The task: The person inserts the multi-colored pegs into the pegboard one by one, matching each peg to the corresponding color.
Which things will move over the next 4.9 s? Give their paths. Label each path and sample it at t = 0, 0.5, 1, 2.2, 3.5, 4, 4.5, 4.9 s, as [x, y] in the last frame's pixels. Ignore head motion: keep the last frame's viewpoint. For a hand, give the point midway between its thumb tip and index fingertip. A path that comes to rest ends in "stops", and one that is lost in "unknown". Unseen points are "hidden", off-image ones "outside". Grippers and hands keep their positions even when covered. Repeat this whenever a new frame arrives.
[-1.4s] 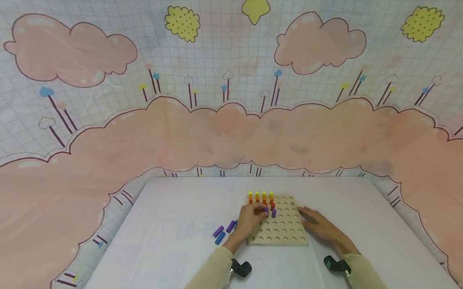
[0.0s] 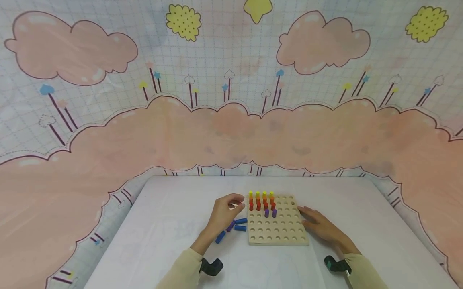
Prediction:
purple peg: [217, 232] [217, 232] [219, 233] [216, 223] [241, 206] [251, 206] [257, 209] [258, 211]
left hand: [239, 202] [221, 212] [215, 229] [211, 224] [238, 206] [248, 207] [253, 210] [254, 212]

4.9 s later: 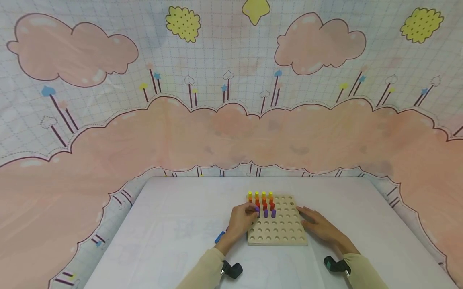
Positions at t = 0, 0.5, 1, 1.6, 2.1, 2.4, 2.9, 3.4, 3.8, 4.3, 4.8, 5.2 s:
purple peg: [230, 227] [230, 227] [230, 227] [230, 227] [230, 227] [231, 225] [229, 222] [229, 214] [235, 209] [242, 206] [249, 209] [250, 211]
left hand: [253, 211] [254, 213] [250, 209] [232, 212] [227, 220] [227, 223] [224, 222] [226, 215] [232, 209] [239, 207] [246, 208] [247, 211]

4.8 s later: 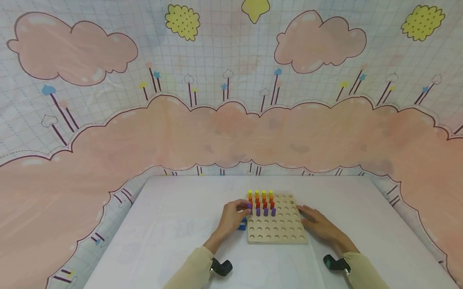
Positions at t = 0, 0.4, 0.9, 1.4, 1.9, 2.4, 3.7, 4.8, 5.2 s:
blue peg: [220, 236] [220, 236] [220, 236] [220, 236] [220, 236] [220, 236] [232, 215] [263, 210] [268, 211]
left hand: [245, 207] [247, 210] [247, 211] [245, 210] [234, 207] [222, 223] [232, 217] [259, 211] [265, 212]

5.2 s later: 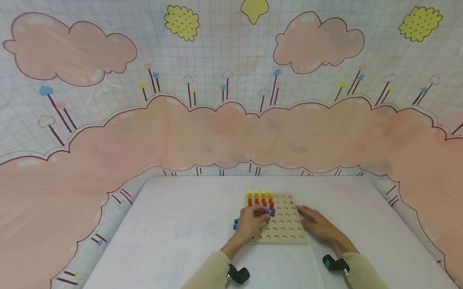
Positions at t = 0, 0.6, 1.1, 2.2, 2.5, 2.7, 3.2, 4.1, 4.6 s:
left hand: [264, 213] [269, 214] [269, 216] [266, 216] [255, 211] [247, 209] [231, 211] [237, 218] [234, 214]

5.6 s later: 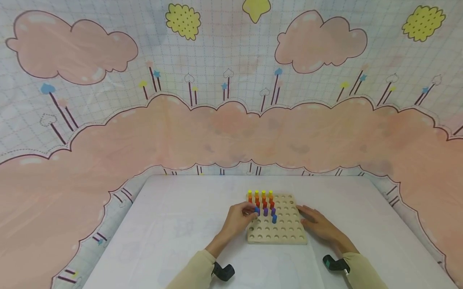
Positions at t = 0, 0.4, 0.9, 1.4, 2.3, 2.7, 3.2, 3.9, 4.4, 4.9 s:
blue peg: [256, 210] [264, 213] [265, 215] stops
blue peg: [238, 228] [238, 228] [238, 228] [238, 228] [238, 228] [238, 228] [238, 228] [238, 228] [239, 224] [239, 215]
left hand: [253, 211] [259, 215] [261, 216] [262, 217] [261, 220] [251, 213] [238, 211] [234, 223] [234, 224] [236, 215]

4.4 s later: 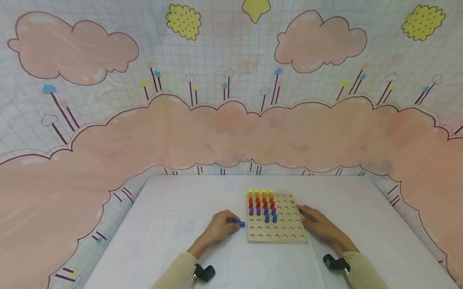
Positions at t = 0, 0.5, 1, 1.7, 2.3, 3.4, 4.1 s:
blue peg: [239, 223] [240, 214] [247, 209] [258, 214] stops
left hand: [235, 224] [236, 215] [243, 211] [252, 215] [254, 219] stops

